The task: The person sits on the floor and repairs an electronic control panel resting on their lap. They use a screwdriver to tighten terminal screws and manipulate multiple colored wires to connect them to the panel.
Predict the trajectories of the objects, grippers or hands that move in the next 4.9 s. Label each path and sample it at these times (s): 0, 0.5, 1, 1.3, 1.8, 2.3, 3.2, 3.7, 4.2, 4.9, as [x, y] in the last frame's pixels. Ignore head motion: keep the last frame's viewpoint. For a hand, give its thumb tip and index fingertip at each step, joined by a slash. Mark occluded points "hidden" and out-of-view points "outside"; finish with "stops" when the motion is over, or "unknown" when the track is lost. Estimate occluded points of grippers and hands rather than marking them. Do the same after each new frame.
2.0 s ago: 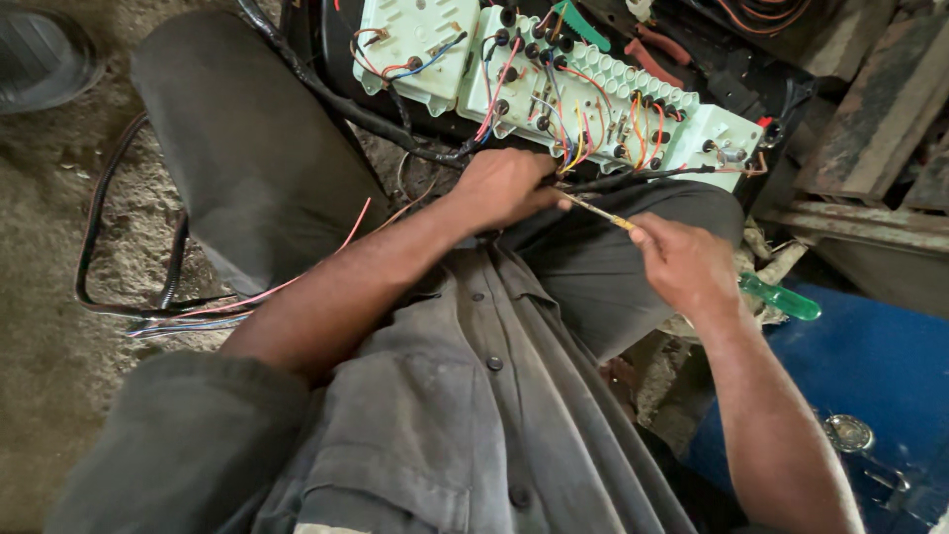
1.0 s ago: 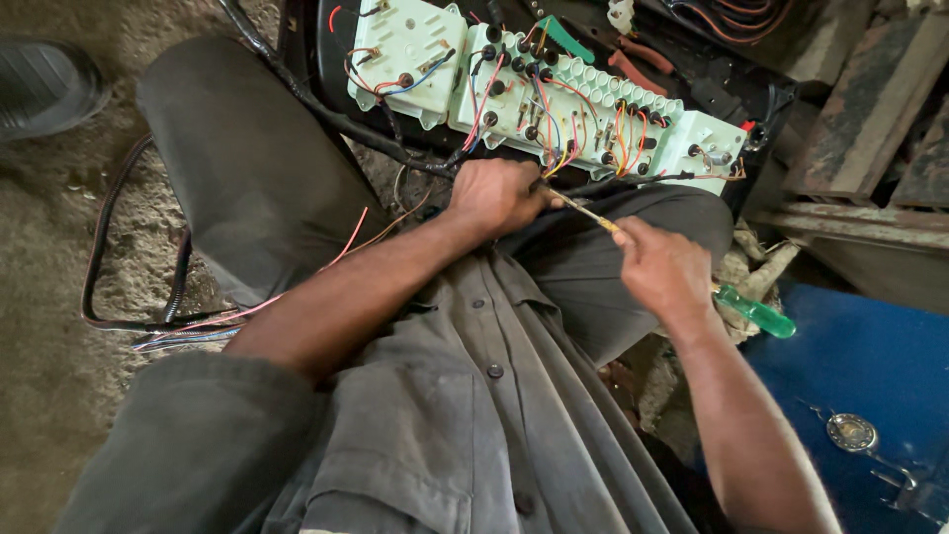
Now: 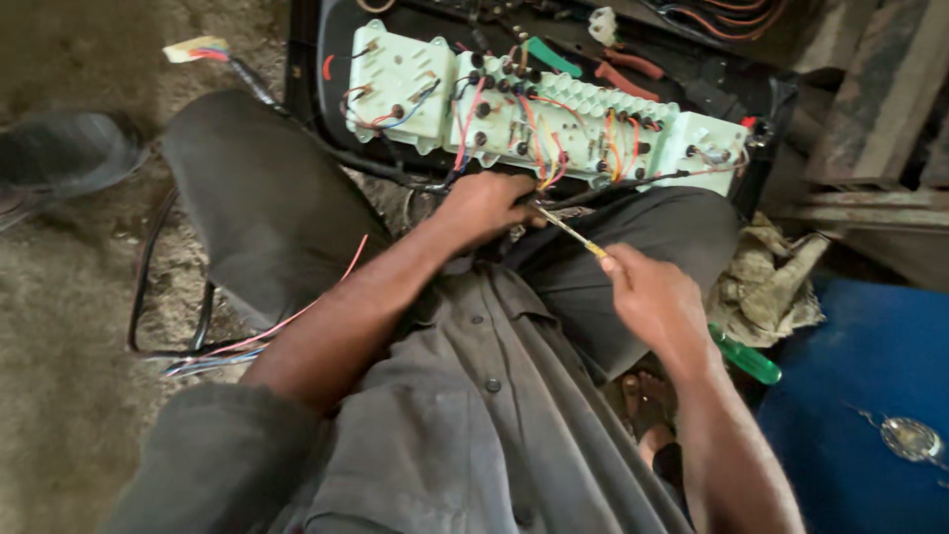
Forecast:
long screwdriver with green handle and yellow shaft: [652, 292] [666, 279] [670, 272] [673, 272] [669, 271] [668, 272] [670, 269] [671, 269] [659, 277] [631, 279]
right hand: [607, 260]/[606, 255] [610, 251]/[610, 243] [612, 248]/[612, 244] [612, 244]/[612, 244] [610, 247]/[611, 241] [609, 247]/[611, 242] [611, 245]/[611, 236] [609, 243]/[611, 231] [606, 246]/[608, 242] [585, 239]/[590, 244]

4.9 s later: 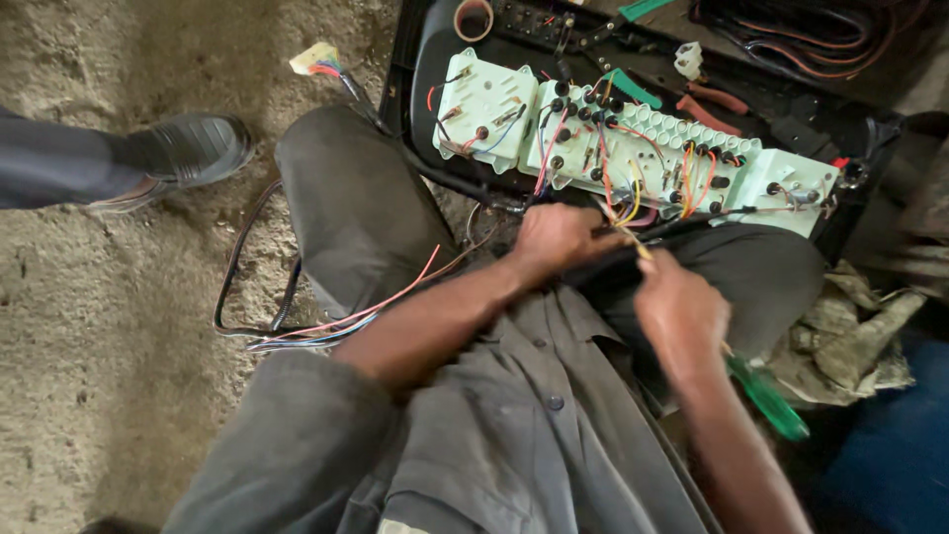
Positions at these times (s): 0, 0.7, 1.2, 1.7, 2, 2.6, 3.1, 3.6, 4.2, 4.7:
long screwdriver with green handle and yellow shaft: [694, 314] [712, 345] [720, 338] [725, 328] [720, 327] [694, 313] [707, 338] [731, 329] [685, 309] [708, 335]
left hand: [621, 238]/[585, 228] [600, 257]/[580, 225] [610, 259]/[586, 230] [615, 250]/[585, 228] [616, 249]/[584, 231] [627, 243]/[596, 235] [608, 259]/[584, 232] [610, 255]/[587, 232] [616, 245]/[593, 223] [598, 226]/[589, 216]
right hand: [648, 269]/[652, 274] [673, 297]/[673, 296] [661, 293]/[663, 289] [668, 285]/[668, 280] [665, 287]/[668, 282] [657, 268]/[660, 273] [657, 296]/[659, 294] [669, 292]/[671, 286] [647, 264]/[653, 270] [697, 314]/[694, 314]

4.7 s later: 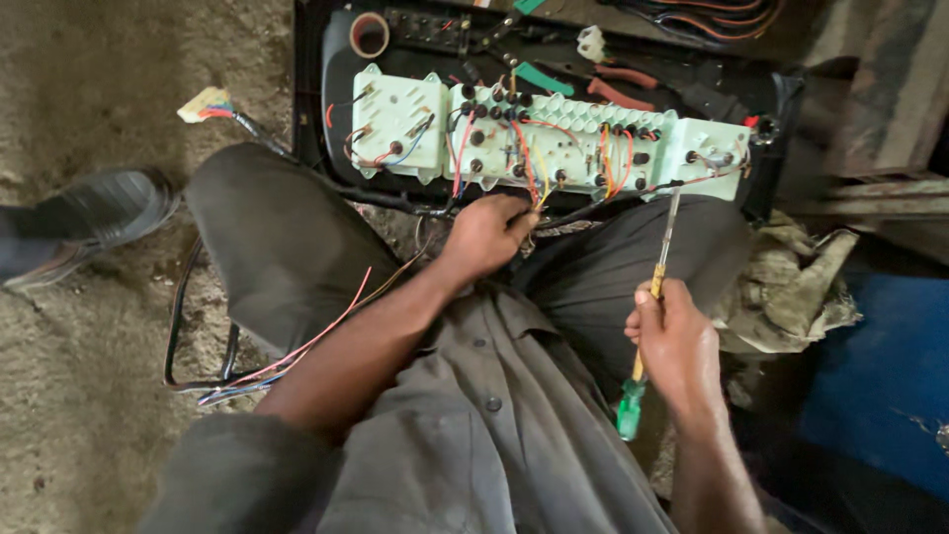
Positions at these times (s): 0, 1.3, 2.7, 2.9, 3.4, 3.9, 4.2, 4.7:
long screwdriver with green handle and yellow shaft: [652, 309] [677, 102] stops
wiring harness with colored wires: [534, 211] [534, 213] [546, 208] [547, 210] [559, 201] [553, 204] [549, 201] [535, 184]
left hand: [535, 218]/[527, 209] [528, 218]/[522, 209] [539, 214]/[540, 202] [534, 211]/[532, 202] [544, 199]/[534, 199] [525, 178]/[513, 190] [534, 222]/[533, 199] [528, 199]/[519, 189]
right hand: [639, 290]/[639, 290] [644, 101]/[646, 82] [563, 204]/[562, 201] [563, 211]/[564, 205] [556, 216]/[552, 207] [573, 217]/[554, 217] [563, 210]/[550, 207] [540, 214]/[557, 180]

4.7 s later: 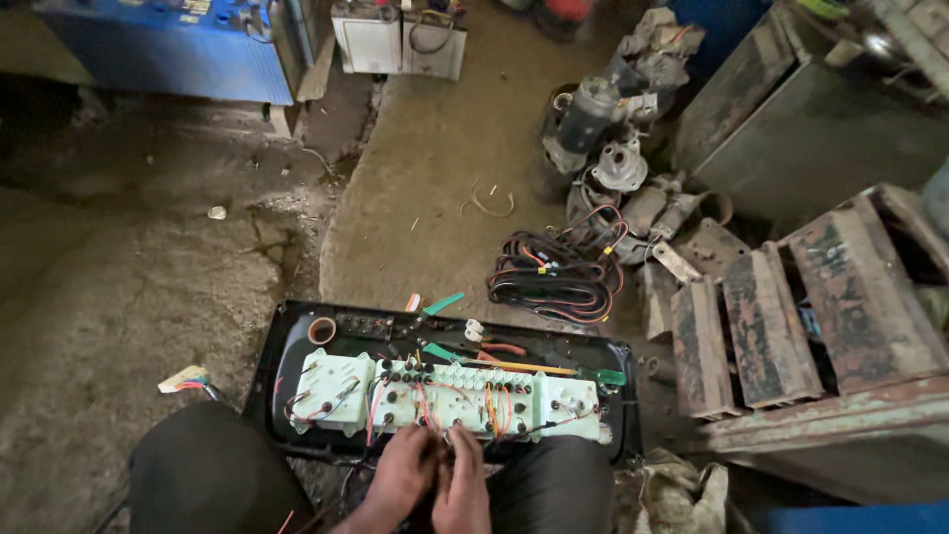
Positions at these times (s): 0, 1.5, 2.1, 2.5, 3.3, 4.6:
wiring harness with colored wires: [442, 436] [425, 449] [421, 454] stops
left hand: [438, 450]/[431, 441] [406, 422]/[412, 451] [399, 430]/[400, 460] [392, 431]/[389, 462] [390, 439]/[398, 462] [426, 477]/[424, 455]
right hand: [447, 464]/[458, 431] [425, 470]/[435, 463] [424, 466]/[430, 467] [419, 470]/[431, 469] [424, 474]/[431, 471] [432, 453]/[431, 449]

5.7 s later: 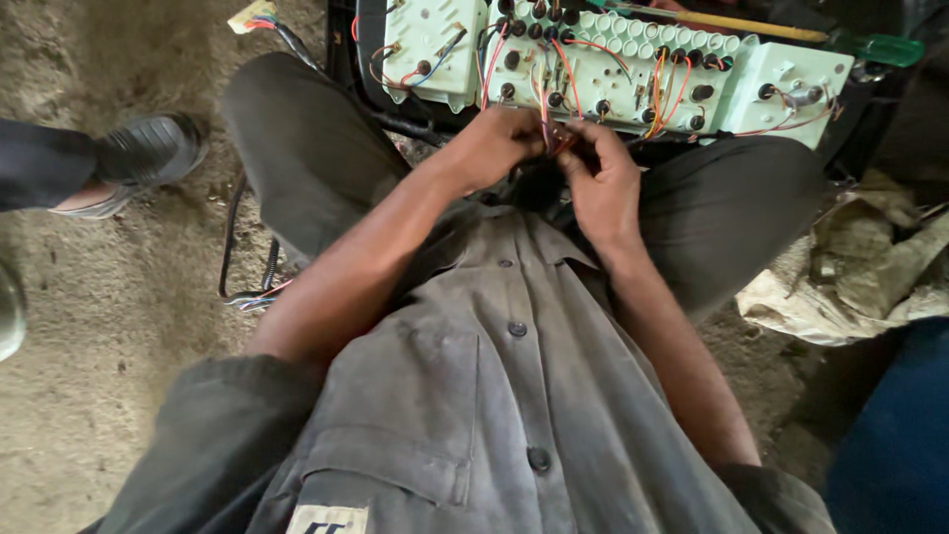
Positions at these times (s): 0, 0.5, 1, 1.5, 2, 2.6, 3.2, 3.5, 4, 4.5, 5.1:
wiring harness with colored wires: [553, 141] [569, 141] [571, 141] [569, 141] [564, 142] [556, 152] [547, 150] [546, 145] [559, 144] [564, 132] [558, 120]
left hand: [542, 149]/[558, 139] [555, 154]/[566, 125] [553, 146]/[563, 125] [549, 144]/[567, 122] [544, 153]/[561, 137] [538, 158]/[561, 132] [534, 142]/[532, 130] [531, 133]/[523, 127] [540, 155]/[548, 129] [543, 149]/[543, 135] [537, 119]/[528, 114]
right hand: [563, 151]/[570, 122] [593, 154]/[584, 154] [572, 156]/[564, 144] [568, 153]/[569, 131] [576, 149]/[563, 138] [575, 154]/[565, 139] [548, 163]/[552, 143] [551, 158]/[556, 142] [552, 152]/[553, 127] [558, 150]/[596, 117] [579, 103]/[583, 113]

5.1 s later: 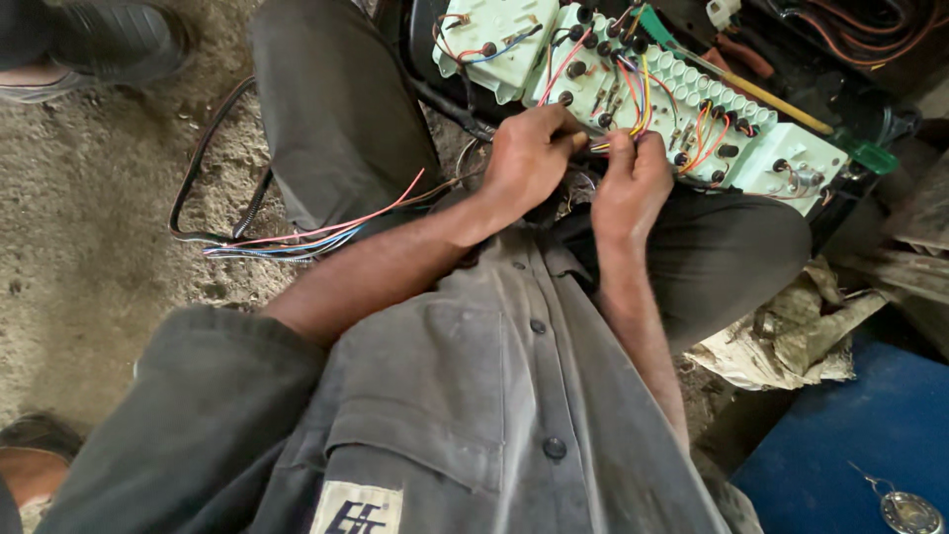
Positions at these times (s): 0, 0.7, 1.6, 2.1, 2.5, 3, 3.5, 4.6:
wiring harness with colored wires: [598, 142] [600, 151] [611, 133] [611, 139] [607, 126] [611, 138] [615, 125] [595, 144]
left hand: [579, 136]/[571, 128] [577, 160]/[570, 147] [595, 126]/[567, 126] [599, 130]/[568, 119] [585, 124]/[573, 125] [596, 140]/[578, 136] [608, 121]/[577, 115] [575, 103]/[565, 103]
right hand: [622, 132]/[620, 142] [620, 138]/[611, 142] [637, 119]/[623, 125] [635, 115]/[622, 126] [646, 113]/[634, 117] [659, 120]/[645, 119] [645, 98]/[640, 97] [579, 150]/[588, 136]

